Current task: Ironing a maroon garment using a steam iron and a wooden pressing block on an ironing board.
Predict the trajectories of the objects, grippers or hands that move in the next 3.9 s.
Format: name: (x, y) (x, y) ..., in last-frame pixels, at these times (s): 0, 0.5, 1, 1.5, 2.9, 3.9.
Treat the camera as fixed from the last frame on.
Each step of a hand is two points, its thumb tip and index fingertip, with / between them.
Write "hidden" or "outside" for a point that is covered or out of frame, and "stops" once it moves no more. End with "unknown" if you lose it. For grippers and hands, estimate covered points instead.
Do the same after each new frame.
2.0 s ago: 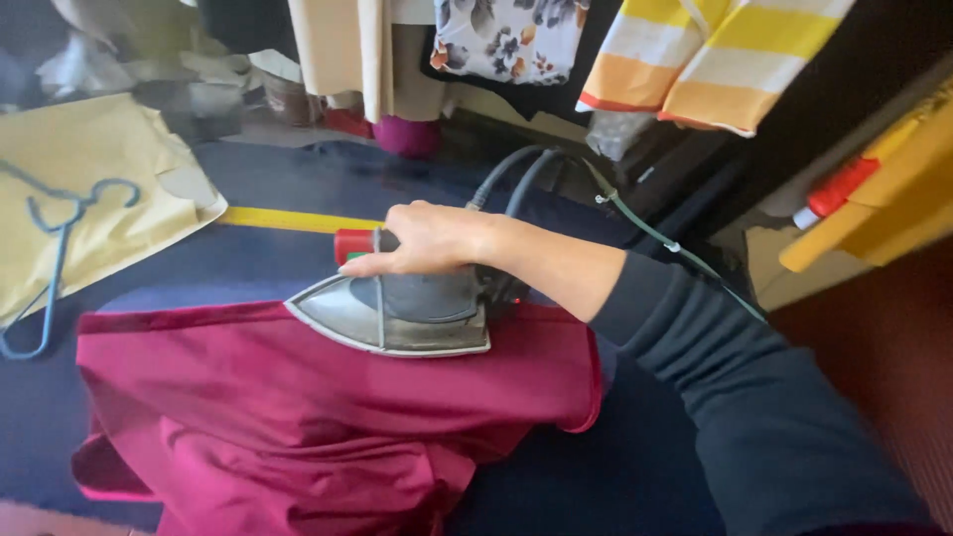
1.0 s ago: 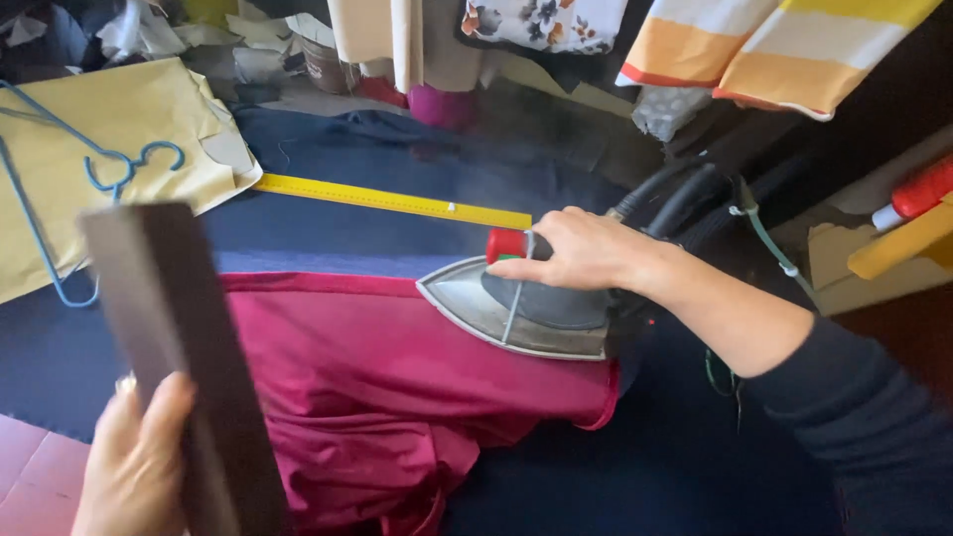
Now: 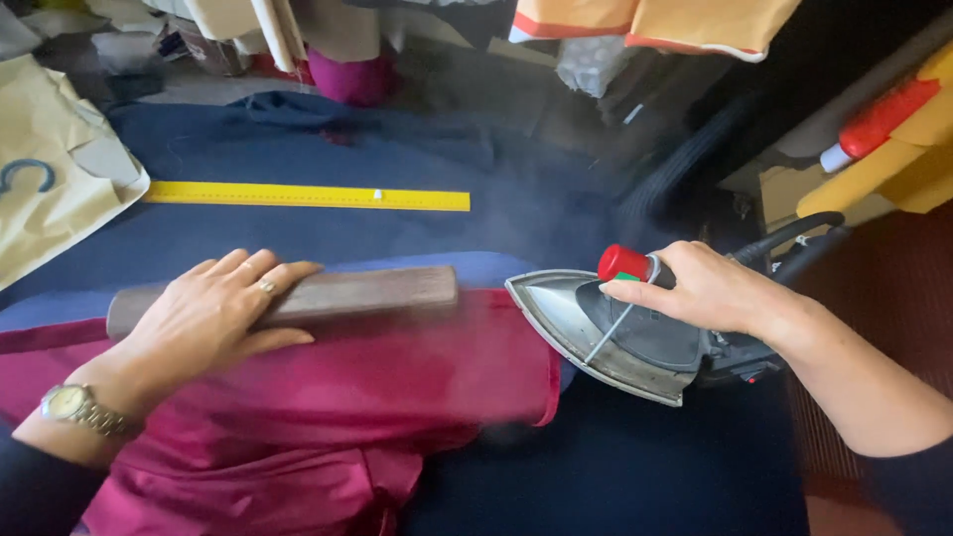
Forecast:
steam iron with red knob: (633, 331) (682, 334) (701, 336) (710, 346) (695, 355) (672, 343)
wooden pressing block: (286, 301) (391, 290) (445, 280) (394, 229) (438, 268) (323, 222)
left hand: (314, 338)/(318, 261) (409, 320)/(408, 258) (460, 310)/(455, 255) (410, 265)/(393, 202) (471, 301)/(444, 245) (339, 249)/(355, 201)
right hand: (605, 292)/(681, 296) (661, 279)/(732, 317) (696, 291)/(726, 318) (713, 300)/(740, 330) (694, 306)/(717, 334) (690, 319)/(712, 348)

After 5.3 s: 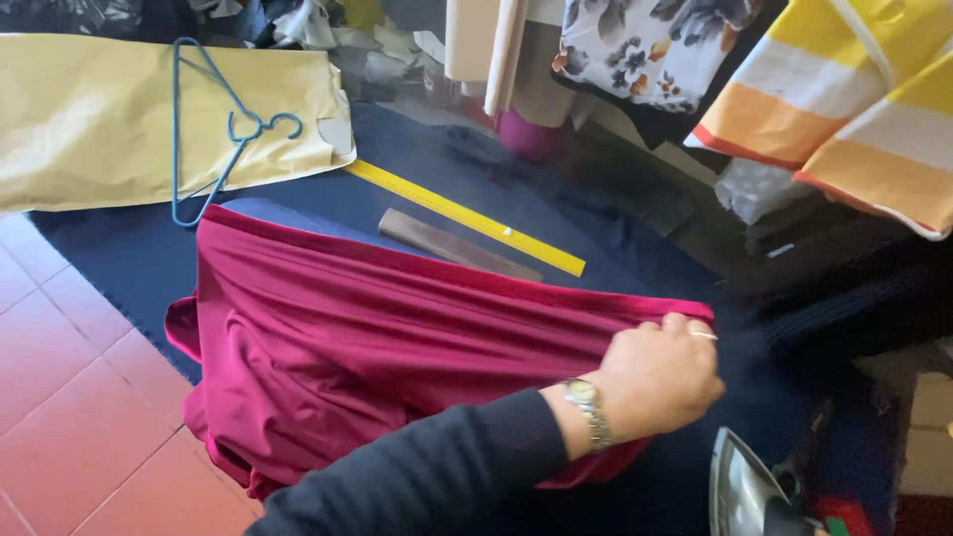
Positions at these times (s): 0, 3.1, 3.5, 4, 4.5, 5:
maroon garment: (387, 350) (417, 377) (406, 391) (379, 365) (387, 360) (391, 373)
left hand: (711, 381)/(690, 350) (332, 244)/(316, 258) (280, 294)/(255, 285) (624, 375)/(625, 345) (648, 357)/(675, 337) (633, 491)/(620, 498)

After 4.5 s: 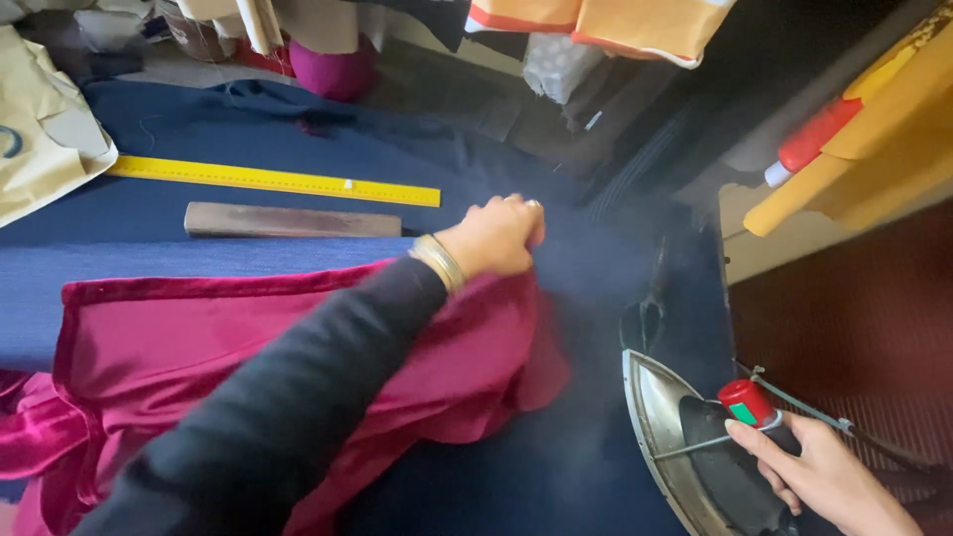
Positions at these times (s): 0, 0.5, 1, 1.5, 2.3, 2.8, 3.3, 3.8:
steam iron with red knob: (707, 454) (705, 438) (685, 412) (522, 318) (361, 312) (266, 299) (365, 312) (370, 307)
maroon garment: (261, 365) (277, 375) (298, 403) (257, 401) (240, 418) (229, 422) (246, 420) (246, 414)
left hand: (517, 255)/(533, 227) (542, 375)/(534, 386) (281, 324)/(268, 333) (95, 293)/(73, 311) (68, 317)/(46, 316) (56, 346)/(43, 346) (123, 293)/(129, 296) (59, 300)/(59, 306)
right hand: (731, 427)/(750, 455) (726, 412)/(739, 435) (708, 376)/(730, 406) (520, 284)/(557, 300) (332, 282)/(391, 281) (215, 260)/(290, 263) (342, 279)/(402, 280) (352, 278)/(403, 285)

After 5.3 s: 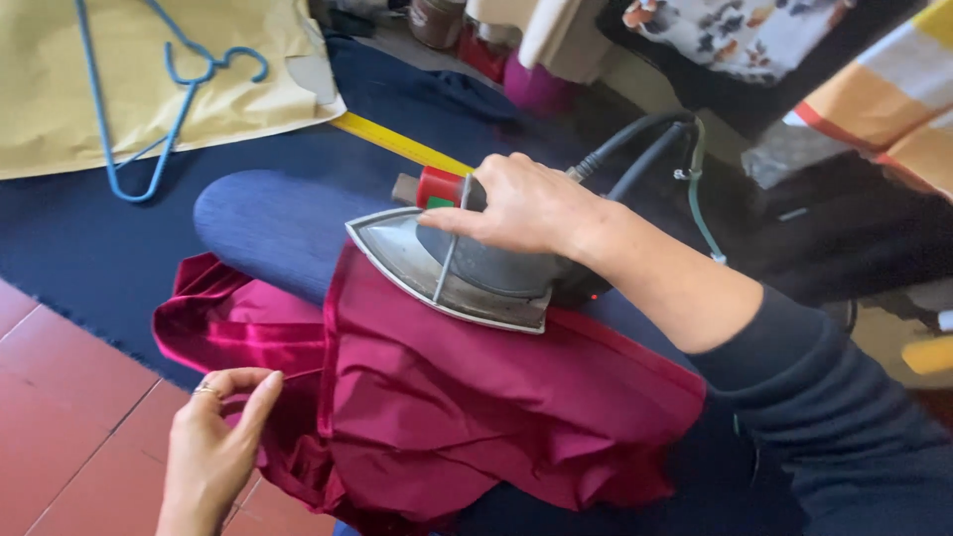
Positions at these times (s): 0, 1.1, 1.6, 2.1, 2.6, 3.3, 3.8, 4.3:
steam iron with red knob: (469, 265) (693, 373) (603, 332) (508, 295) (401, 259) (441, 273) (439, 274) (585, 330)
maroon garment: (439, 395) (447, 371) (430, 380) (426, 405) (426, 405) (436, 413) (434, 401) (434, 401)
left hand: (277, 381)/(279, 384) (329, 304)/(324, 316) (379, 226)/(355, 231) (301, 292)/(271, 293) (263, 411)/(264, 419) (321, 405)/(321, 415) (273, 409)/(270, 415) (275, 397)/(270, 403)
right hand: (418, 222)/(499, 220) (693, 340)/(750, 368) (594, 296)/(663, 320) (483, 244)/(547, 269) (339, 212)/(432, 220) (389, 224)/(481, 232) (378, 219)/(477, 227) (545, 284)/(634, 298)

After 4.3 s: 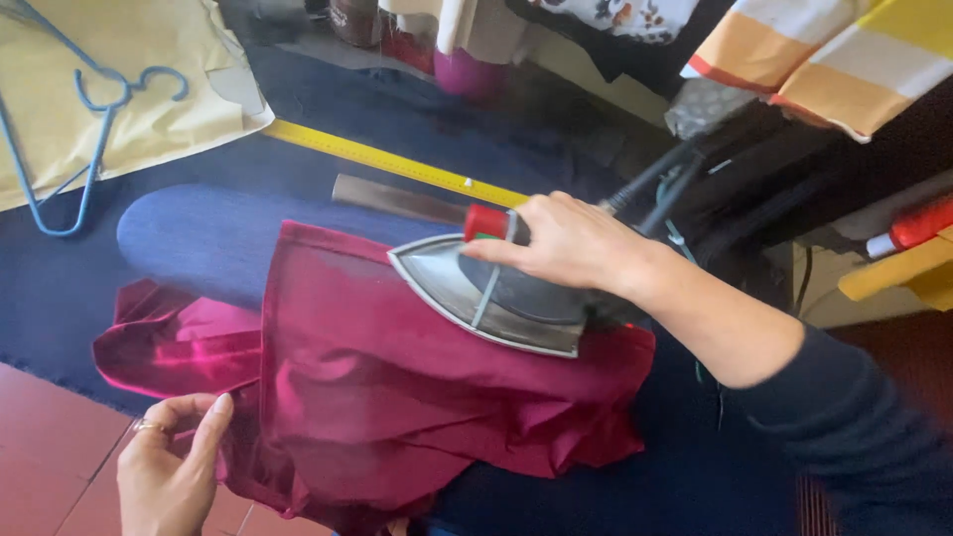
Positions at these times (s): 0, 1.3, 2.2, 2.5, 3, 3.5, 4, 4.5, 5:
steam iron with red knob: (506, 290) (423, 247) (321, 237) (321, 235) (327, 238) (427, 272) (350, 255) (442, 274) (615, 323)
left hand: (224, 402)/(222, 409) (142, 471)/(146, 475) (125, 473)/(130, 478) (123, 481)/(126, 487) (121, 491)/(118, 497) (128, 482)/(128, 487) (113, 508)/(114, 512) (127, 491)/(125, 493) (229, 322)/(218, 315)
right hand: (462, 251)/(548, 254) (399, 212)/(438, 200) (269, 209)/(348, 178) (266, 211)/(345, 180) (269, 213)/(346, 179) (389, 249)/(453, 229) (301, 218)/(376, 201) (404, 249)/(463, 231) (612, 309)/(636, 282)

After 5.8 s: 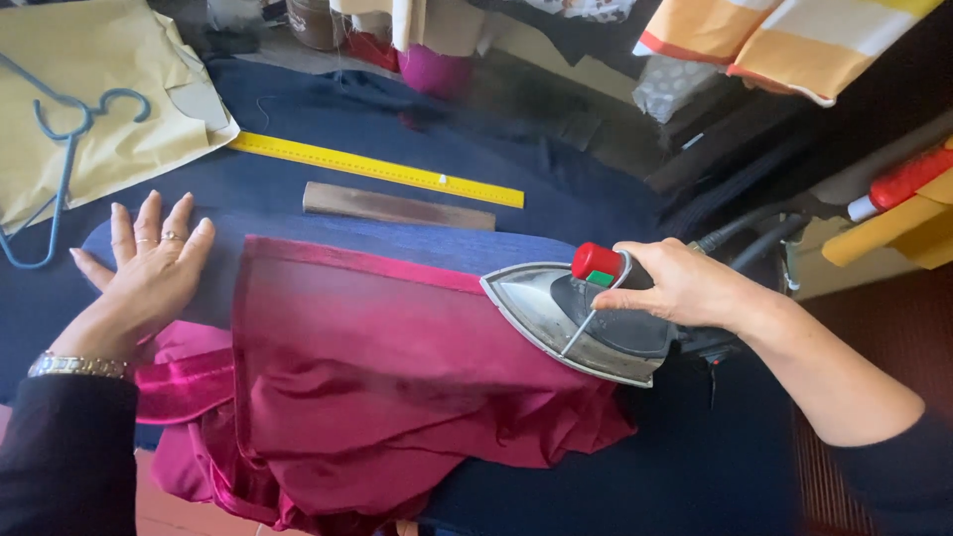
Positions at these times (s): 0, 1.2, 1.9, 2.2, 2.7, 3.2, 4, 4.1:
steam iron with red knob: (593, 317) (594, 314) (521, 297) (406, 273) (289, 265) (295, 265) (283, 269) (283, 269)
left hand: (207, 224)/(192, 198) (195, 256)/(176, 216) (215, 287)/(170, 216) (191, 274)/(162, 214) (151, 277)/(105, 212) (61, 273)/(18, 227) (105, 335)/(93, 276) (18, 332)/(20, 307)
right hand: (591, 307)/(619, 289) (596, 300)/(612, 289) (515, 269)/(557, 270) (382, 243)/(435, 230) (282, 243)/(290, 213) (286, 237)/(284, 198) (263, 246)/(269, 221) (267, 243)/(279, 225)

